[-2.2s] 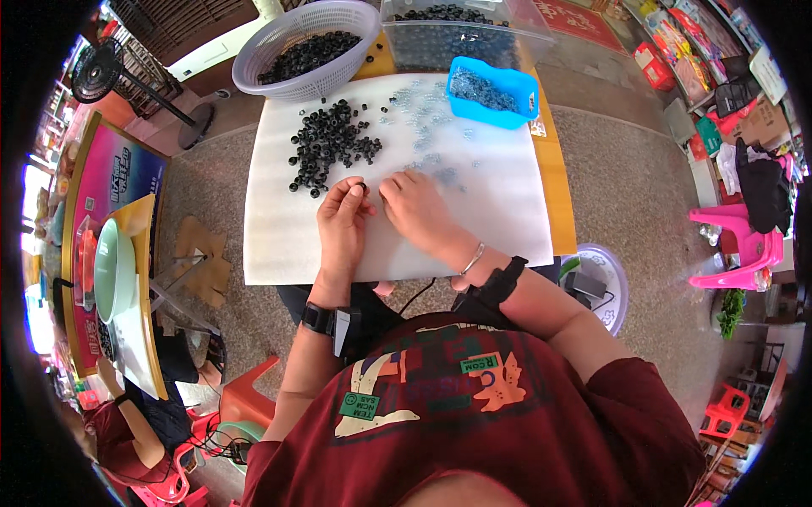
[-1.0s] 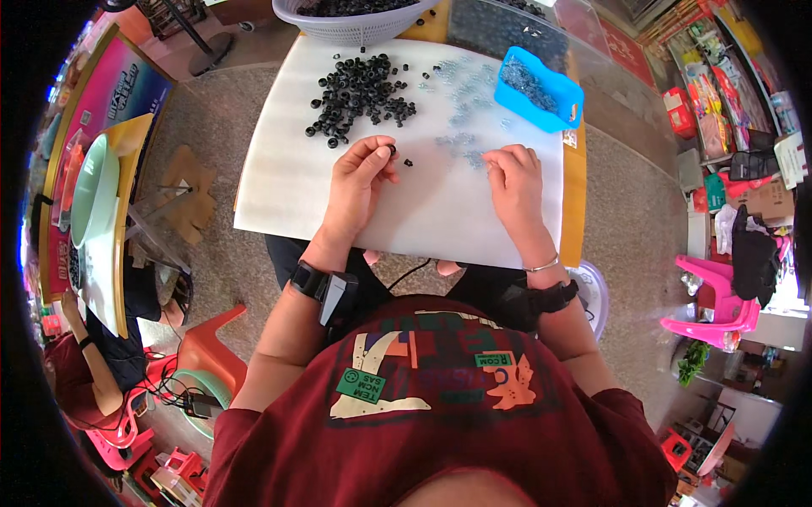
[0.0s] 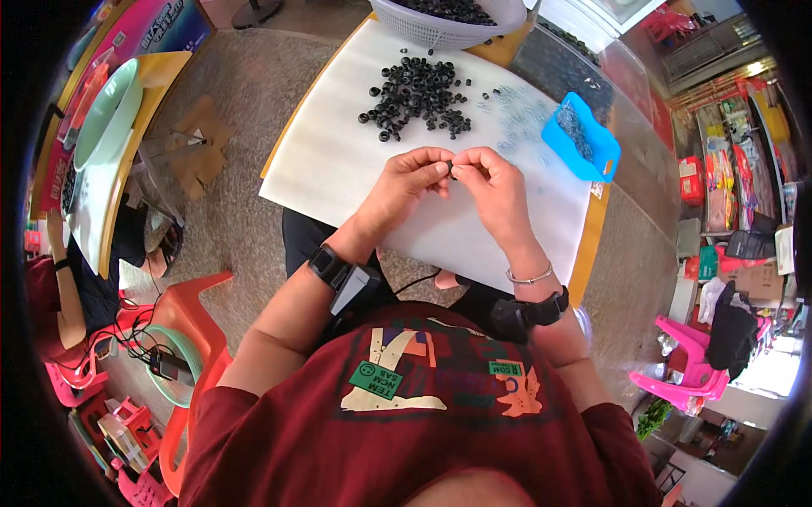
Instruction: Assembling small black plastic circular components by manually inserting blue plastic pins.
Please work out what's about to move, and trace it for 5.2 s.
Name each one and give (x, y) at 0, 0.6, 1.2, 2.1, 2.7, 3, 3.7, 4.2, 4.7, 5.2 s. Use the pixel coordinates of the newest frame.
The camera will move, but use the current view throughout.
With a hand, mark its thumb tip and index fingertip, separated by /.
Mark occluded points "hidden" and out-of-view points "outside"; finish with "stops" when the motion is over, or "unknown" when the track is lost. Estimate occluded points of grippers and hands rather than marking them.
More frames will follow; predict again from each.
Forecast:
black plastic ring: (449, 165) (438, 152) (445, 160) (449, 164) (450, 163) hidden hidden hidden hidden hidden
small black plastic insert: (454, 177) (455, 174) (450, 159) hidden hidden hidden hidden hidden hidden hidden
left hand: (442, 165)/(455, 160) (430, 152)/(444, 146) (438, 159)/(452, 155) (439, 161)/(453, 160) (441, 160)/(454, 158) (447, 165)/(462, 169) (444, 161)/(458, 157) (438, 158)/(453, 152) (441, 163)/(457, 161) (432, 152)/(442, 143)
right hand: (457, 168)/(459, 164) (455, 181)/(457, 174) (458, 162)/(458, 154) (461, 169)/(459, 160) (459, 170)/(463, 164) (457, 176)/(458, 169) (452, 176)/(450, 164) (568, 57)/(568, 47) (433, 108)/(422, 94) (446, 125)/(448, 115)

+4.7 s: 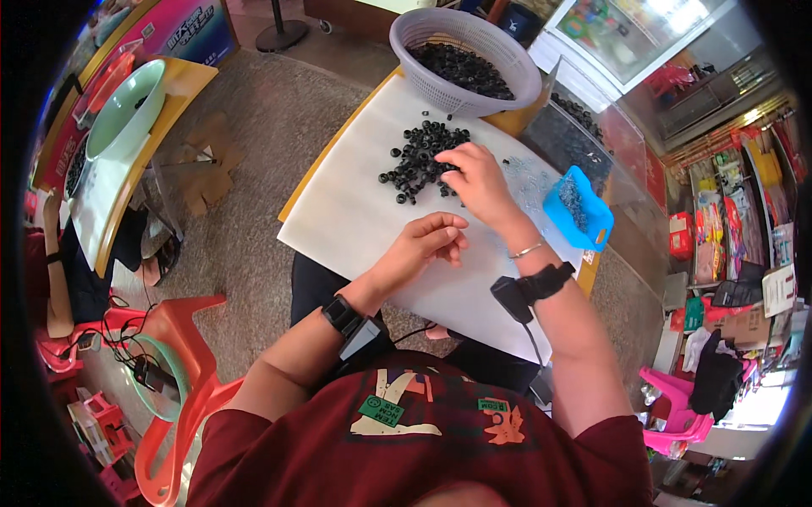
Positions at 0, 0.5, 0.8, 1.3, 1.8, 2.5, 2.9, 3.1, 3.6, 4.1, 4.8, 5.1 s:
black plastic ring: hidden (460, 185) (458, 222) (452, 227) (453, 230) (449, 229) (442, 217) (443, 218) (452, 229) stops
small black plastic insert: hidden hidden hidden hidden hidden hidden (470, 241) (462, 257) stops
left hand: (453, 229)/(467, 227) (445, 217)/(454, 209) (451, 222)/(458, 214) (445, 224)/(452, 222) (447, 227)/(454, 225) (443, 223)/(451, 220) (436, 213)/(445, 209) (437, 216)/(446, 212) (449, 227)/(456, 225) (444, 223)/(453, 219) stops
right hand: (449, 174)/(441, 160) (459, 192)/(462, 182) (463, 231)/(459, 216) (460, 233)/(462, 226) (461, 238)/(469, 236) (455, 237)/(462, 235) (463, 236)/(465, 235) (518, 227)/(519, 227) (507, 249)/(507, 247) (530, 265)/(531, 260) (526, 276)/(528, 264) (499, 262)/(506, 240)

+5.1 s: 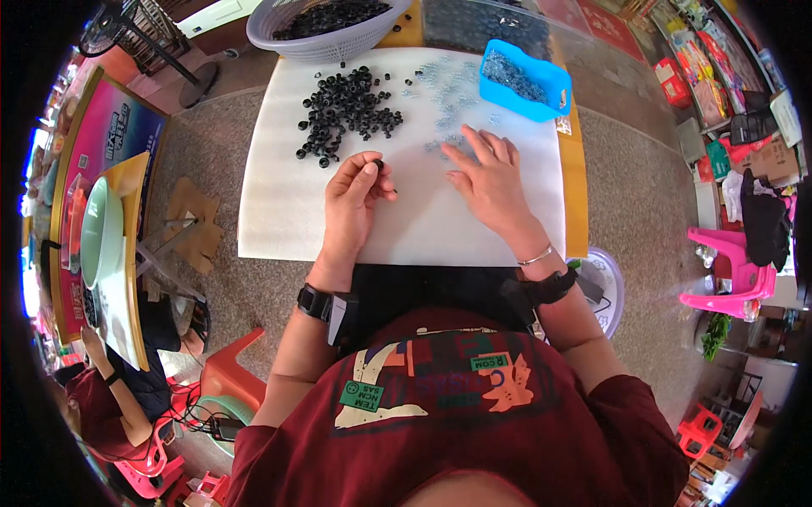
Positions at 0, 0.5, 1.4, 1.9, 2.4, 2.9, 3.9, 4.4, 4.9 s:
right hand: (457, 174)/(452, 149) (479, 177)/(479, 152) (439, 176)/(436, 143) (481, 175)/(482, 147) (468, 159)/(469, 131) (494, 160)/(501, 137) (459, 136)/(458, 132) (392, 172)/(383, 160) (401, 190)/(397, 187)

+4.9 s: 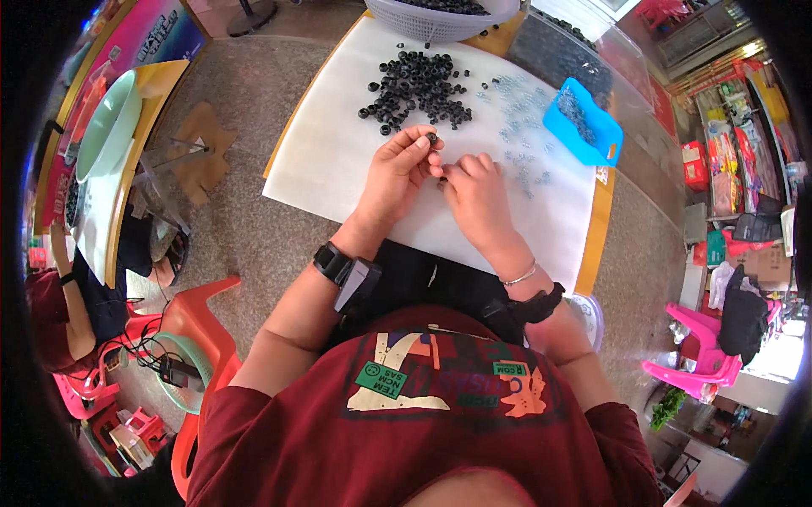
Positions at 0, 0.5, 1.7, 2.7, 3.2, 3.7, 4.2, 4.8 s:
black plastic ring: (431, 138) (443, 148) hidden (469, 148) hidden hidden hidden hidden
small black plastic insert: (443, 180) (452, 147) hidden hidden hidden hidden hidden hidden
left hand: (423, 139)/(434, 131) (434, 147)/(447, 143) (451, 157)/(466, 165) (446, 160)/(454, 143) (442, 156)/(457, 152) (442, 155)/(456, 150) (440, 155)/(454, 149) (434, 145)/(445, 136)
right hand: (449, 183)/(447, 178) (458, 150)/(455, 146) (457, 172)/(463, 167) (469, 155)/(466, 145) (543, 65)/(547, 49) (451, 106)/(454, 96) (440, 102)/(441, 98) (455, 150)/(455, 135)

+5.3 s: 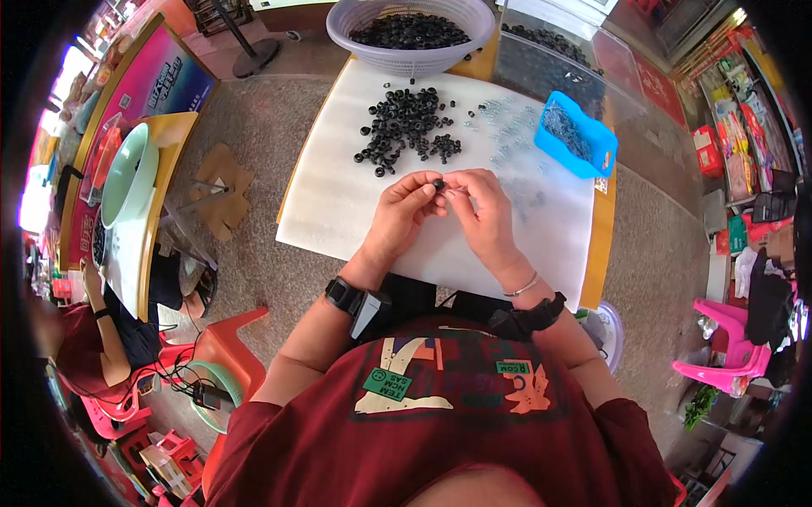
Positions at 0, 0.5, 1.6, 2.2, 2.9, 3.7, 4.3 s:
right hand: (456, 194)/(453, 182) (456, 200)/(455, 194) (451, 186)/(461, 186) (450, 165)/(454, 162) (453, 180)/(451, 174) (450, 197)/(449, 190) (451, 196)/(453, 188)

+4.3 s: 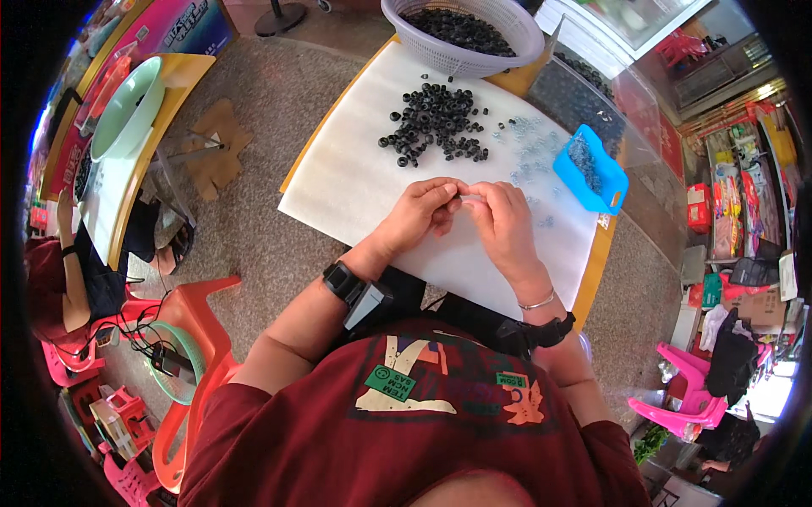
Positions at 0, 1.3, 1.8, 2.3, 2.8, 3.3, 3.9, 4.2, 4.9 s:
black plastic ring: hidden hidden (461, 139) (459, 187) (453, 184) (453, 186) (459, 191) stops
left hand: (452, 186)/(469, 192) (454, 192)/(469, 187) (446, 180)/(460, 176) (449, 186)/(460, 177) (446, 185)/(457, 180) (445, 187)/(456, 180) (453, 191)/(465, 186) (459, 201)/(471, 196) (452, 188)/(466, 185)
right hand: (472, 202)/(476, 195) (477, 129)/(478, 119) (463, 149)/(462, 139) (464, 198)/(470, 184) (558, 211)/(560, 208) (531, 181)/(530, 182) (473, 191)/(479, 189) (473, 198)/(482, 205) (460, 157)/(459, 150)

